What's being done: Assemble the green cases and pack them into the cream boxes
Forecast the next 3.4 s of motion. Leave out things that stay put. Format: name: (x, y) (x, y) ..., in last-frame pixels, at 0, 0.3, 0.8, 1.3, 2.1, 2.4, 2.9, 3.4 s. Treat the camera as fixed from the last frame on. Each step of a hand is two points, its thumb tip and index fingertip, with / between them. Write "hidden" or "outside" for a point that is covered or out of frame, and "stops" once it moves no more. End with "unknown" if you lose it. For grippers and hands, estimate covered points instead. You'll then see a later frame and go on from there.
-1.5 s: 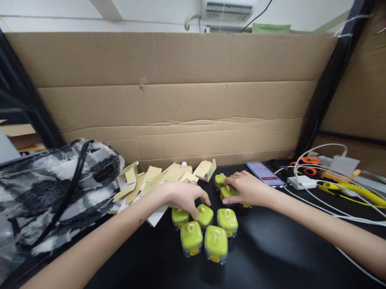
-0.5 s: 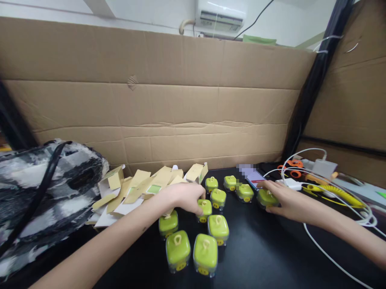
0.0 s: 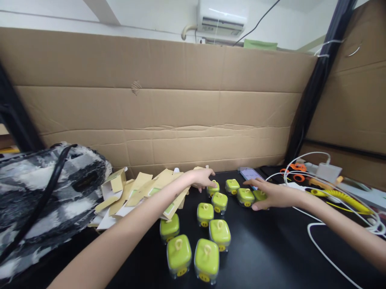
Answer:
green case: (213, 189) (219, 186) (209, 185) (209, 181) stops
green case: (220, 202) (220, 202) (220, 202) (219, 200) (225, 194) stops
green case: (245, 197) (250, 191) (234, 183) stops
green case: (260, 196) (267, 191) (255, 187) (245, 184) stops
green case: (205, 214) (205, 214) (205, 214) (204, 214) (209, 193) stops
green case: (220, 234) (220, 234) (220, 234) (220, 234) (219, 234) (233, 265) (231, 260) (259, 197)
green case: (179, 255) (179, 255) (179, 255) (179, 255) (179, 255) (179, 255) (187, 249) (213, 212)
green case: (206, 260) (206, 260) (206, 260) (206, 260) (206, 260) (206, 260) (209, 253) (244, 197)
left hand: (217, 188)/(215, 184) (226, 189)/(224, 187) (216, 183)/(215, 179) (206, 202)/(204, 196) (211, 191)/(211, 181) (168, 235)/(187, 232) (177, 264)/(194, 261) (209, 220)/(215, 210)
right hand: (251, 204)/(242, 190) (253, 194)/(248, 186) (235, 184)/(232, 179) (217, 205)/(215, 194) (235, 245)/(214, 232) outside/(207, 238) outside/(204, 239) (246, 202)/(241, 191)

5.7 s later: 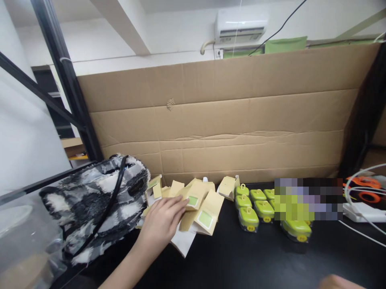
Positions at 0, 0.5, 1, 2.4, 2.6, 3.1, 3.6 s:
cream box: (194, 196) (292, 257) (262, 255) (234, 234) (240, 241) (240, 245) (254, 256)
left hand: (180, 208)/(189, 203) (239, 276)/(268, 272) (236, 274)/(227, 235) (236, 272)/(228, 234) (240, 277)/(231, 236) outside/(238, 248) outside/(232, 244)

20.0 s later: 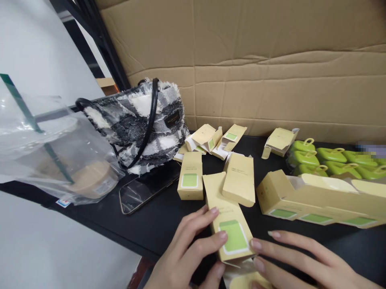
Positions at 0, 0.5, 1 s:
left hand: (211, 253)/(225, 236) (223, 273)/(226, 239) (220, 244)/(231, 239)
right hand: (268, 281)/(246, 278) (281, 283)/(244, 266) (283, 224)/(241, 210)

